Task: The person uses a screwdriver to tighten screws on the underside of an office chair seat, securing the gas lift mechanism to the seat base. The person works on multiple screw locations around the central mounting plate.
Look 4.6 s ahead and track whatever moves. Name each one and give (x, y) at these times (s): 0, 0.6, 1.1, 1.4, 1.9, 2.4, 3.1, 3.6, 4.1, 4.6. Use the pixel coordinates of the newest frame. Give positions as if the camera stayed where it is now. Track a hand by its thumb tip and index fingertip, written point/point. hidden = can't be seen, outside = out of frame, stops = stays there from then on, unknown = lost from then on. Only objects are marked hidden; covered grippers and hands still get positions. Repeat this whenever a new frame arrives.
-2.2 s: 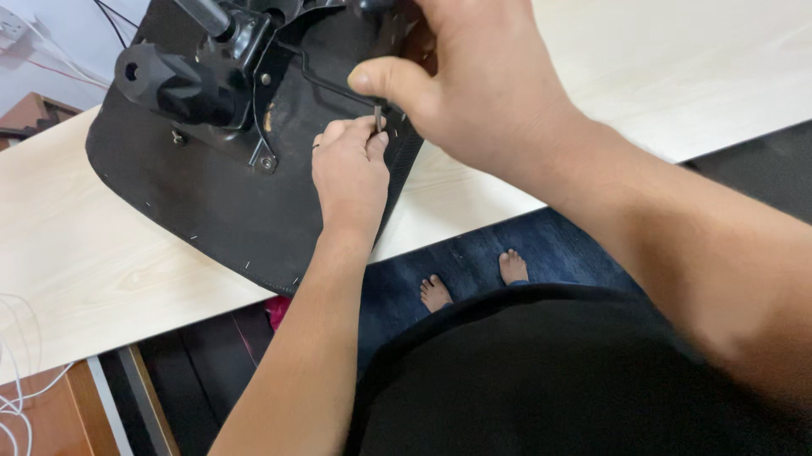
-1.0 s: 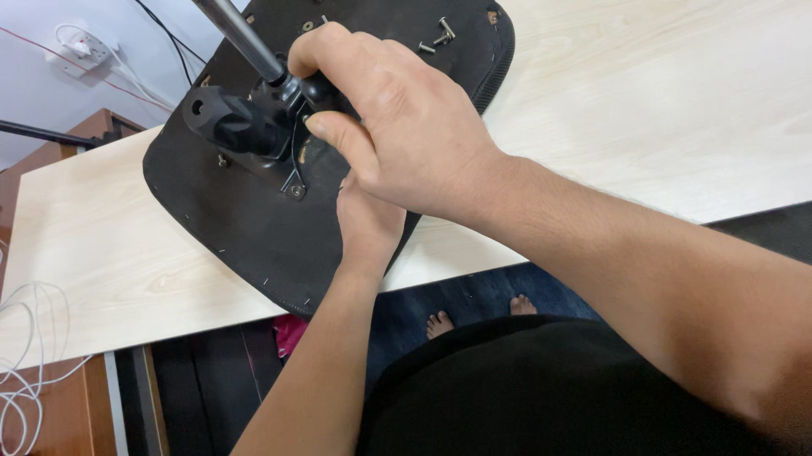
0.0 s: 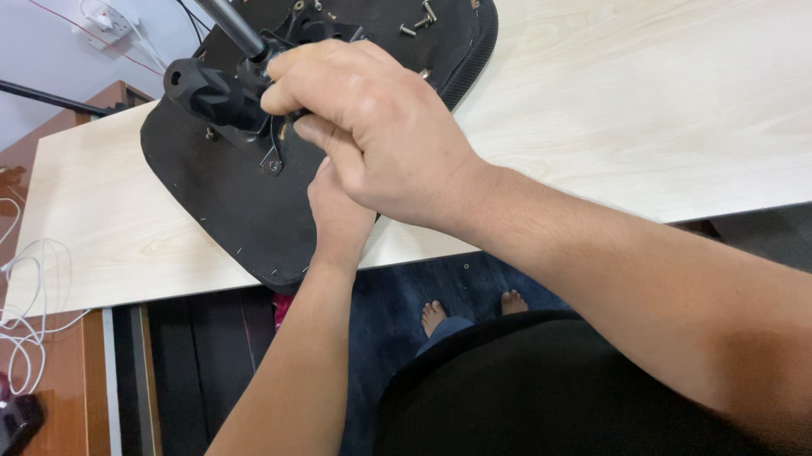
screwdriver with black round-ended handle: (299, 115) (313, 124) (308, 113) (285, 116) (293, 104) (311, 118) (306, 104) (303, 110) (300, 117) (302, 105)
left hand: (380, 156)/(370, 149) (376, 153)/(365, 146) (369, 173)/(366, 176) (363, 178)/(361, 185) (361, 170)/(358, 160) (375, 168)/(365, 170) (379, 173)/(373, 169) (385, 159)/(368, 152) (390, 161)/(375, 153) (400, 157)/(374, 145)
right hand: (299, 126)/(282, 114) (307, 144)/(285, 111) (299, 136)/(268, 94) (281, 125)/(239, 91) (294, 121)/(266, 92) (294, 136)/(273, 108) (300, 115)/(278, 92) (289, 135)/(270, 115) (305, 120)/(273, 97) (306, 111)/(267, 77)

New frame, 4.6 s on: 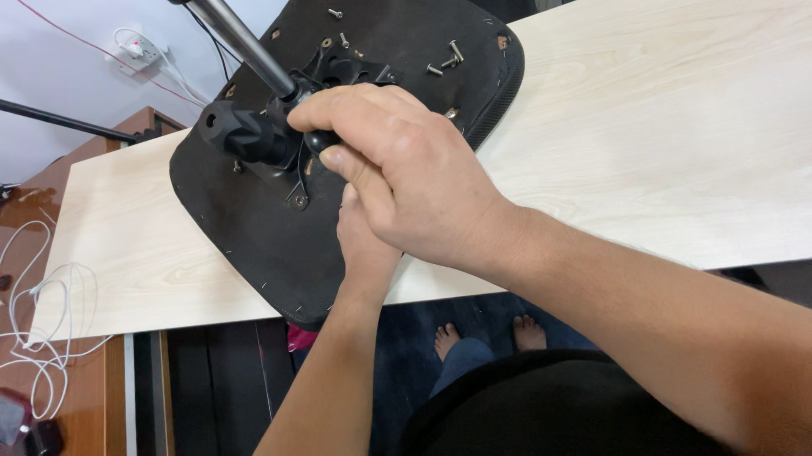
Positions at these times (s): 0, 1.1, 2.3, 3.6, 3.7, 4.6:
left hand: (416, 186)/(392, 174) (400, 200)/(388, 205) (391, 211)/(388, 203) (400, 201)/(391, 193) (399, 196)/(380, 190) (403, 198)/(390, 192)
right hand: (329, 155)/(294, 126) (320, 160)/(292, 147) (312, 167)/(301, 132) (328, 162)/(298, 128) (320, 175)/(301, 139) (321, 170)/(306, 131)

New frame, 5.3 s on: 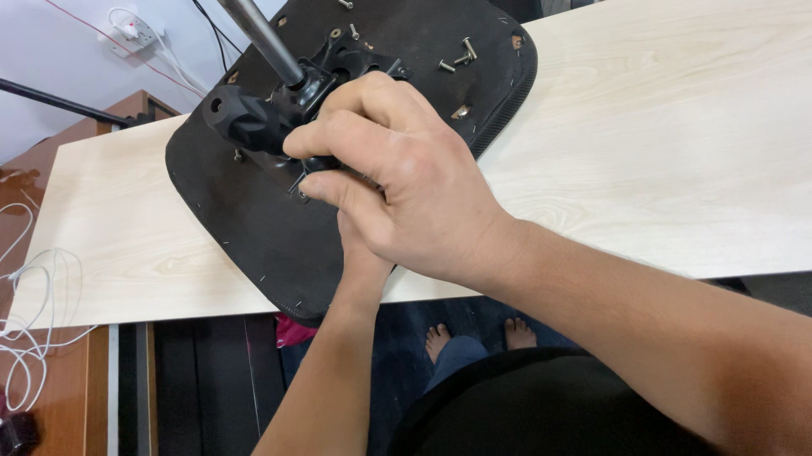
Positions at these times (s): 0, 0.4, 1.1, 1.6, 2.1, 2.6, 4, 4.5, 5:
screwdriver with black round-ended handle: (325, 163) (329, 150) (332, 139) (329, 139) (353, 140) (366, 138) (367, 138) (369, 133) (351, 134)
left hand: (405, 170)/(392, 139) (388, 165)/(376, 149) (384, 157)/(361, 137) (375, 158)/(351, 162) (388, 178)/(379, 154) (401, 174)/(375, 163) (399, 170)/(387, 133) (416, 156)/(389, 134) (409, 154)/(385, 148)
right hand: (313, 182)/(295, 153) (329, 165)/(304, 130) (340, 150)/(308, 113) (324, 167)/(304, 115) (344, 166)/(329, 120) (357, 162)/(335, 121) (355, 155)/(342, 111) (361, 153)/(340, 107) (340, 144)/(319, 114)

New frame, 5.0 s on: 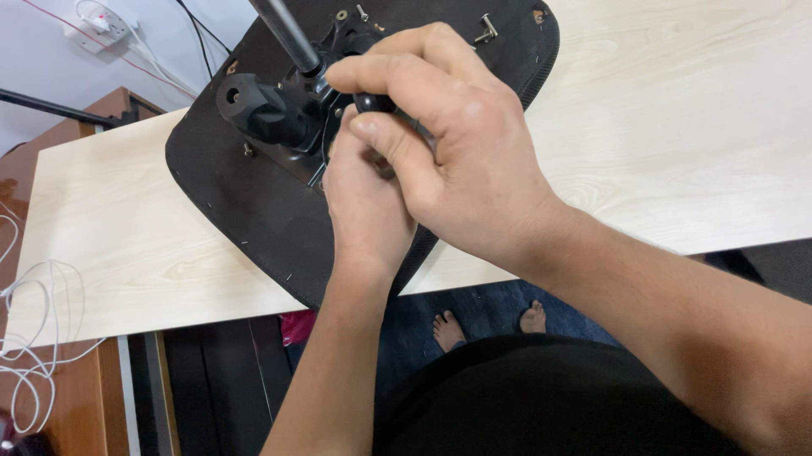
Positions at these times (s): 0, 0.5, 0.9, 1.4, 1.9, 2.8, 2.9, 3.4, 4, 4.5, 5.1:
screwdriver with black round-ended handle: (374, 105) (365, 107) (375, 120) (387, 107) (388, 92) (379, 96) (382, 96) (388, 97) (379, 84) (371, 82) (373, 99)
left hand: (430, 127)/(404, 123) (425, 139)/(395, 135) (421, 142)/(395, 143) (426, 129)/(391, 142) (428, 129)/(404, 131) (419, 133)/(392, 129) (425, 128)/(395, 131) (426, 135)/(420, 116) (440, 124)/(417, 113) (426, 120)/(405, 114) (415, 132)/(390, 117)
right hand: (370, 113)/(347, 80) (357, 115)/(334, 78) (347, 149)/(344, 105) (371, 128)/(356, 85) (385, 111)/(360, 65) (369, 119)/(355, 64) (373, 118)/(349, 61) (382, 127)/(376, 69) (397, 104)/(360, 53) (380, 104)/(349, 49) (372, 123)/(355, 65)

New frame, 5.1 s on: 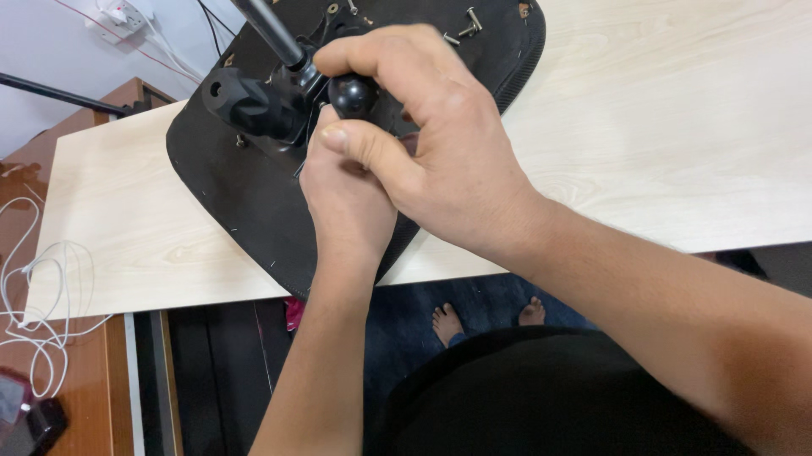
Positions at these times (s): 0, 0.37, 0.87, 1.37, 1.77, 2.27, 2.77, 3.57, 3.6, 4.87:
screwdriver with black round-ended handle: (354, 98) (344, 98) (362, 106) (357, 109) (348, 99) (333, 99) (329, 92) (323, 91) (318, 94) (329, 72)
left hand: (400, 131)/(377, 115) (390, 132)/(378, 126) (400, 136)/(380, 133) (396, 132)/(380, 126) (378, 139)/(370, 143) (382, 133)/(373, 130) (382, 138)/(376, 127) (380, 122)/(361, 125) (381, 125)/(363, 123) (368, 117)/(363, 118)
right hand: (346, 123)/(327, 65) (351, 130)/(332, 70) (348, 131)/(339, 74) (343, 142)/(334, 83) (348, 123)/(324, 63) (334, 130)/(307, 73) (338, 124)/(314, 75) (319, 111)/(312, 79) (323, 112)/(312, 76) (335, 104)/(308, 63)

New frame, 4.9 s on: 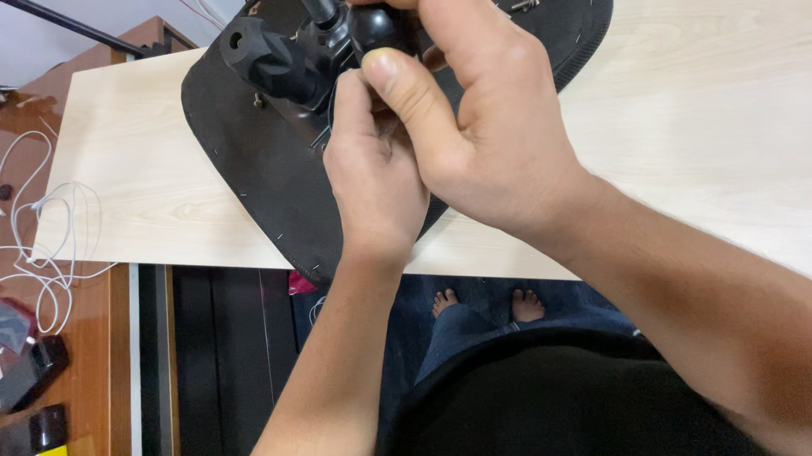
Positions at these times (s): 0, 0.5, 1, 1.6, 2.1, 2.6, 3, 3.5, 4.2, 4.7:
screwdriver with black round-ended handle: (381, 33) (380, 49) (389, 37) (374, 33) (381, 50) (380, 70) (384, 49) (376, 61) (375, 73) (388, 87)
left hand: (413, 90)/(408, 90) (435, 108)/(420, 78) (421, 108)/(422, 83) (422, 116)/(403, 106) (410, 112)/(393, 100) (420, 111)/(408, 90) (408, 112)/(407, 93) (413, 107)/(386, 116) (420, 119)/(420, 100) (433, 133)/(434, 114)
right hand: (389, 70)/(365, 18) (387, 80)/(348, 14) (387, 77)/(368, 25) (399, 76)/(380, 22) (354, 89)/(335, 15) (385, 102)/(350, 22) (398, 76)/(354, 7) (382, 74)/(341, 14) (400, 90)/(360, 37) (390, 99)/(352, 57)

